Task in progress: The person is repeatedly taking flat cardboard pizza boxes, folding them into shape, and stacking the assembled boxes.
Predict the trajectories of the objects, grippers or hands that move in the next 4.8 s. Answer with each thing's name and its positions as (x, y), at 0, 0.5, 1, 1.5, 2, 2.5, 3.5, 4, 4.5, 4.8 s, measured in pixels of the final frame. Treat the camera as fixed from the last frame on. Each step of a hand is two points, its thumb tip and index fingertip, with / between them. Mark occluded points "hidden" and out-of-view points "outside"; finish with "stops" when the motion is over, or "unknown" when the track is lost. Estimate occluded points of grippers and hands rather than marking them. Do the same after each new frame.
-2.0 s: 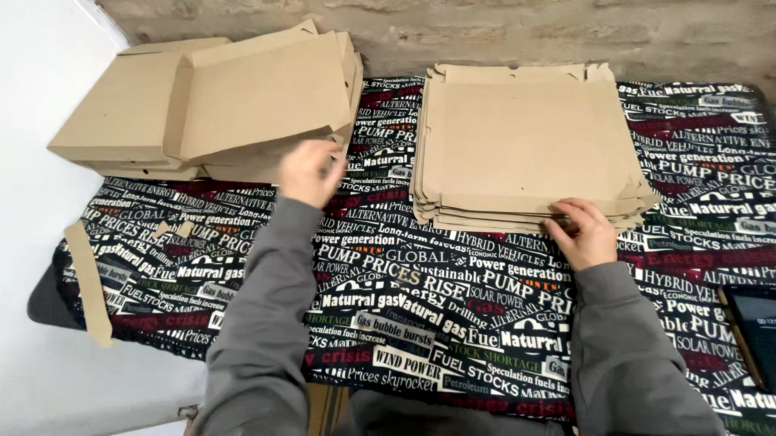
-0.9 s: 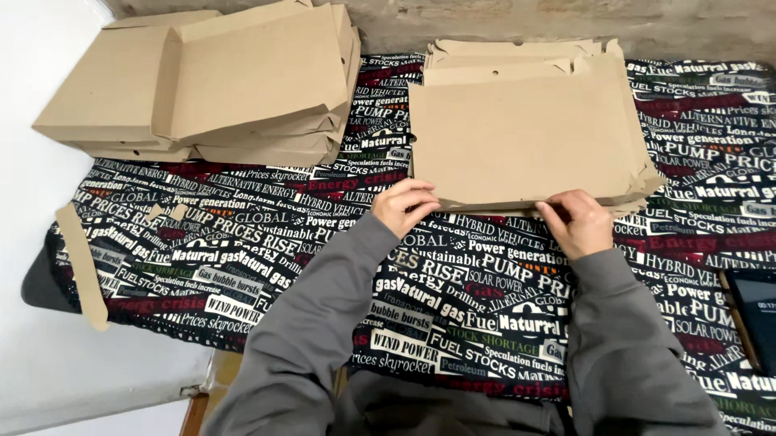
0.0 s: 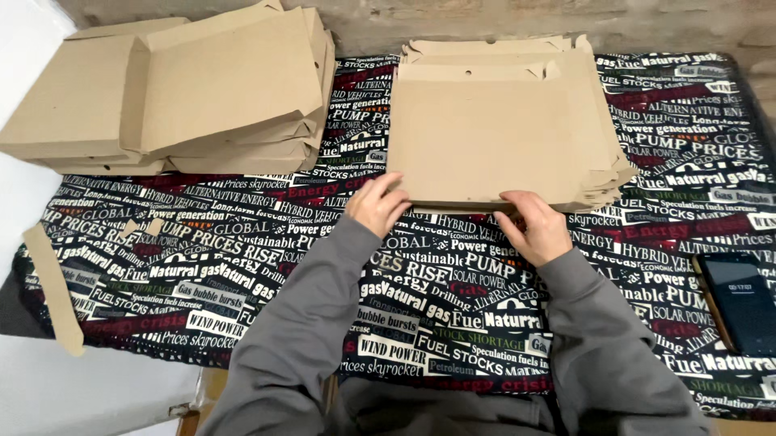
brown cardboard pizza box tray: (481, 137) (435, 132) (436, 132) (443, 136) (442, 135) (453, 134) (442, 226) (439, 255) (448, 260) (448, 265)
left hand: (409, 201)/(407, 195) (391, 199)/(399, 185) (489, 226)/(487, 220) (495, 222)/(484, 226) (493, 224)/(487, 230) (495, 221)/(484, 222) (447, 320)/(444, 313) (370, 170)/(371, 135) (381, 160)/(386, 152) (385, 162)/(388, 157)
right hand: (498, 212)/(500, 196) (517, 215)/(513, 189) (506, 210)/(502, 203) (508, 209)/(502, 209) (508, 208)/(502, 211) (507, 209)/(500, 205) (551, 186)/(564, 172) (548, 198)/(545, 172) (572, 178)/(564, 175) (559, 177)/(544, 170)

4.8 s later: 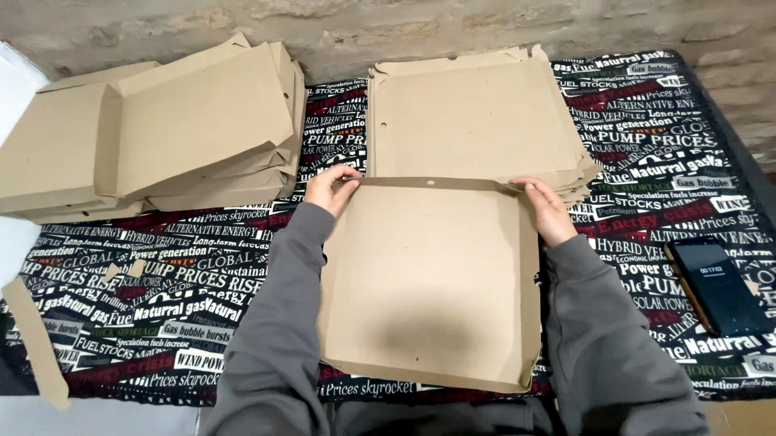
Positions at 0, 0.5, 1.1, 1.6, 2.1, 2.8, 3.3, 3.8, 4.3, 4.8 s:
brown cardboard pizza box tray: (430, 279) (446, 278) (461, 271) (458, 269) (441, 239) (436, 197) (458, 270) stops
brown cardboard pizza box lid: (198, 119) (198, 119) (198, 119) (198, 119) (198, 119) (191, 119) (220, 61) (386, 126) (439, 174) (468, 162)
left hand: (358, 184)/(361, 179) (343, 207)/(349, 204) (363, 274)/(353, 231) (357, 266)/(352, 228) (346, 240)/(341, 208) (295, 148)/(273, 126) (204, 111)/(203, 112) (165, 63)/(193, 71) (287, 95)/(325, 89) (401, 234)/(365, 190)
right hand: (527, 183)/(512, 177) (541, 179)/(524, 170) (555, 172)/(537, 157) (552, 170)/(539, 170) (563, 172)/(550, 159) (522, 193)/(529, 181) (549, 180)/(553, 173) (562, 203)/(556, 151) (571, 189)/(562, 173) (571, 174)/(580, 169)

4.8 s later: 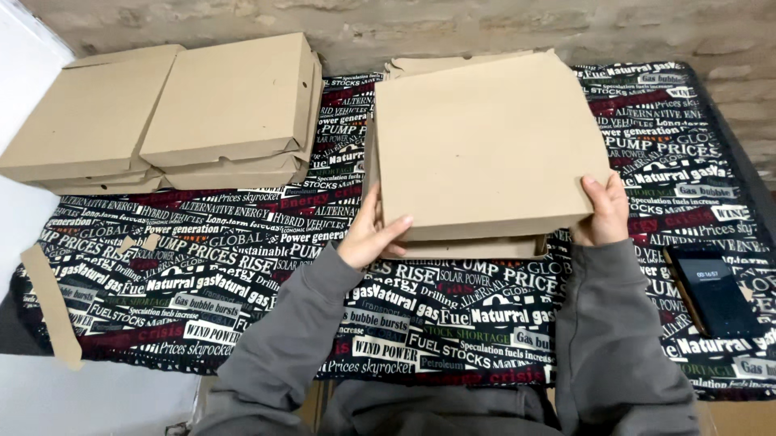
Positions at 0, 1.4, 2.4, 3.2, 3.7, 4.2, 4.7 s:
brown cardboard pizza box lid: (485, 148) (465, 184) (415, 211) (411, 234) (417, 236) (406, 226) (430, 150)
left hand: (414, 218)/(381, 175) (396, 244)/(368, 213) (302, 166)/(296, 153) (291, 183)/(292, 173) (301, 185)/(309, 189) (258, 192)/(289, 173) (355, 214)/(339, 189)
right hand: (583, 170)/(592, 166) (548, 211)/(559, 198) (505, 211)/(498, 197) (492, 220)/(493, 193) (498, 219)/(495, 195) (509, 222)/(506, 198) (530, 196)/(532, 174)

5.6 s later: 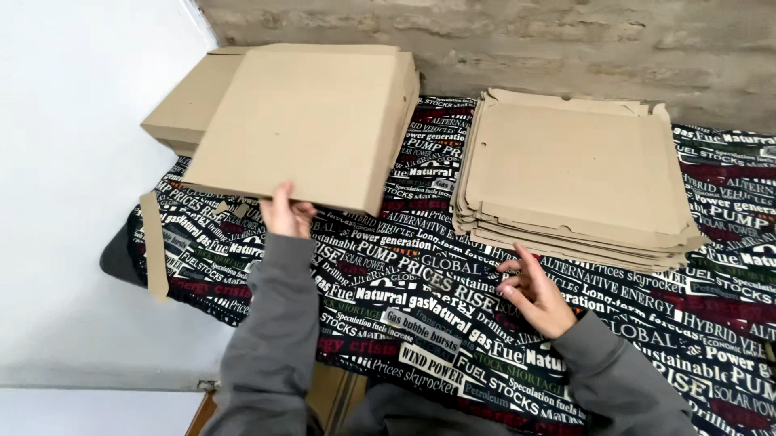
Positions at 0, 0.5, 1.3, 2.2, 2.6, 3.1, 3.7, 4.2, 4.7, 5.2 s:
brown cardboard pizza box lid: (303, 125) (213, 108) (215, 80) (231, 81) stops
brown cardboard pizza box blank: (574, 167) (574, 167) (574, 167) (574, 167) (563, 182) (549, 196) (550, 196) (530, 180) (517, 180) (504, 195)
left hand: (285, 183)/(271, 184) (185, 135)/(170, 171) (248, 122)/(237, 113) (479, 199)/(480, 201) (469, 218)/(473, 220) (469, 250)/(463, 244) (464, 247)/(459, 246) (441, 222)/(436, 219) (411, 203)/(411, 198) (510, 301)/(503, 275)
right hand: (510, 290)/(519, 243) (500, 294)/(493, 268) (499, 300)/(495, 277) (499, 296)/(493, 276) (564, 251)/(574, 230) (537, 260)/(542, 263) (533, 261)/(537, 263) (570, 253)/(577, 235) (576, 271)/(567, 250) (529, 283)/(538, 268)

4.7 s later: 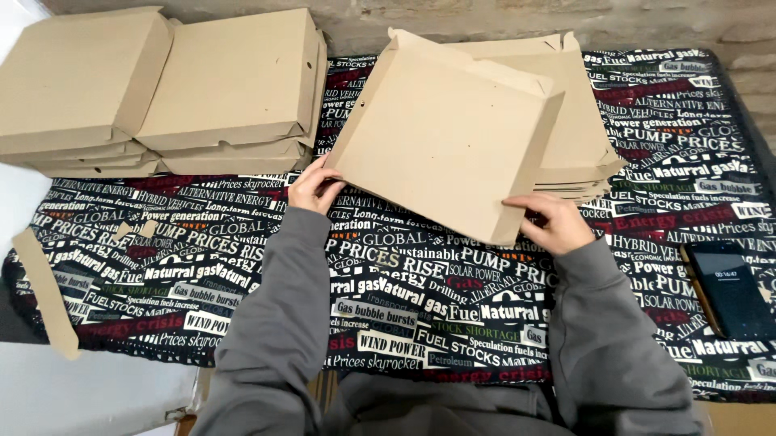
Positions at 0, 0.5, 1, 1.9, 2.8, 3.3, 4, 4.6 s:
brown cardboard pizza box blank: (446, 136) (436, 154) (434, 150) (435, 156) (437, 147) (437, 148) (440, 147) (443, 182)
left hand: (343, 182)/(341, 176) (459, 264)/(448, 239) (458, 257)/(452, 257) (461, 259)/(458, 255) (459, 248)/(447, 249) (451, 244)/(443, 246) (462, 258)/(447, 234) (448, 266)/(435, 264)
right hand: (516, 219)/(505, 199) (475, 240)/(481, 223) (468, 230)/(480, 223) (470, 226)/(481, 233) (458, 235)/(466, 234) (467, 234)/(463, 243) (464, 236)/(456, 241) (542, 188)/(556, 181)

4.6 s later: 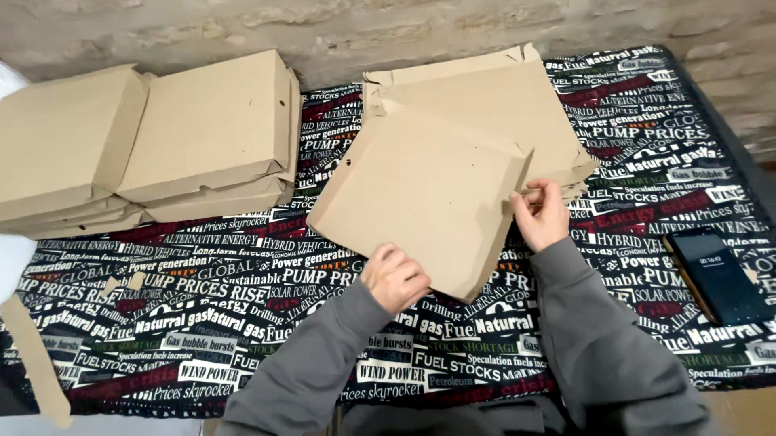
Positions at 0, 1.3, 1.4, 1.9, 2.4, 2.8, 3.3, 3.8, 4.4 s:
brown cardboard pizza box blank: (422, 200) (434, 280) (434, 282) (436, 279) (438, 282) (437, 286) (456, 274) (455, 221) (228, 137)
left hand: (433, 284)/(421, 283) (318, 205)/(323, 197) (320, 205)/(323, 198) (312, 199)/(320, 193) (334, 217)/(329, 218) (329, 221)/(324, 196) (326, 254)/(336, 205) (351, 239)/(359, 217) (223, 196)/(229, 198)
right hand: (516, 196)/(529, 188) (505, 209)/(498, 194) (506, 209)/(497, 193) (502, 207)/(496, 193) (502, 208)/(498, 193) (502, 206)/(499, 192) (525, 193)/(531, 185) (587, 171)/(550, 173) (505, 202)/(494, 196)

